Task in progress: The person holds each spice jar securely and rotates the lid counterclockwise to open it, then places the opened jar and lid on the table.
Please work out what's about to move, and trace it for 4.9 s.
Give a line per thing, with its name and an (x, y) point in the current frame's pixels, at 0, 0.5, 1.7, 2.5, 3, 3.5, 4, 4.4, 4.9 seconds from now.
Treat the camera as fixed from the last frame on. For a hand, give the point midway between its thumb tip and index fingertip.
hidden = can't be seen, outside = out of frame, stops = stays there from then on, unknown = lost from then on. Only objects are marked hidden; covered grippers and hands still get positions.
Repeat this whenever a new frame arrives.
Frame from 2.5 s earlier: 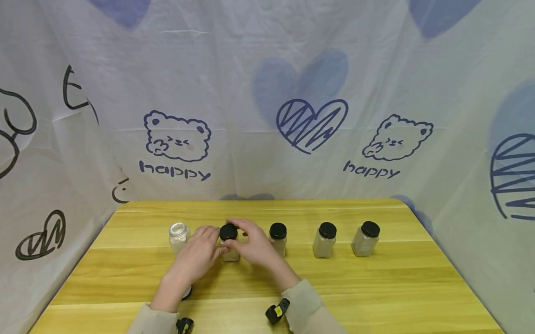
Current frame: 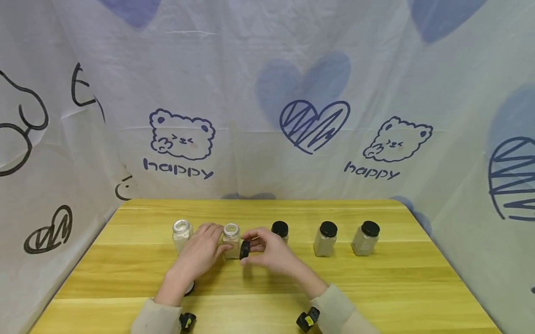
black jar lid with white liner: (245, 250) (235, 280) (227, 282) (227, 282) (227, 282) (227, 282) (227, 282) (227, 282) hidden
left hand: (228, 234) (228, 234) (229, 228) (264, 227) (276, 232) stops
right hand: (241, 245) (232, 274) (231, 272) (285, 223) (283, 218) (277, 221) stops

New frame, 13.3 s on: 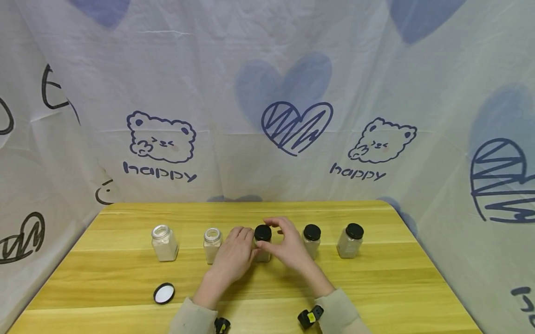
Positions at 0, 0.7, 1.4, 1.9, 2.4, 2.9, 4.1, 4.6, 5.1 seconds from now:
black jar lid with white liner: (262, 233) (263, 233) (263, 233) (263, 233) (263, 233) (263, 232) (276, 260) (251, 295) (235, 305)
right hand: (260, 228) (257, 227) (260, 228) (258, 228) (256, 228) (256, 227) (269, 256) (264, 280) (238, 297)

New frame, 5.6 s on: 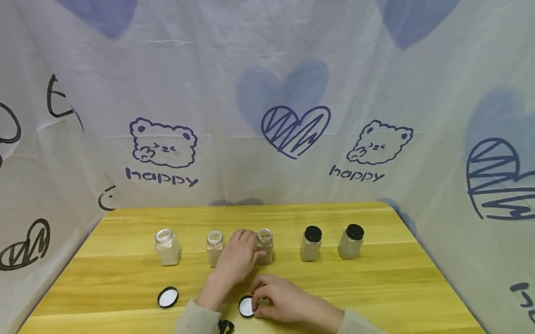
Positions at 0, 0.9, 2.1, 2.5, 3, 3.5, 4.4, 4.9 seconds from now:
black jar lid with white liner: (247, 306) (264, 299) hidden hidden hidden hidden hidden hidden
left hand: (260, 239) (263, 229) (304, 237) stops
right hand: (254, 304) (287, 253) (306, 226) stops

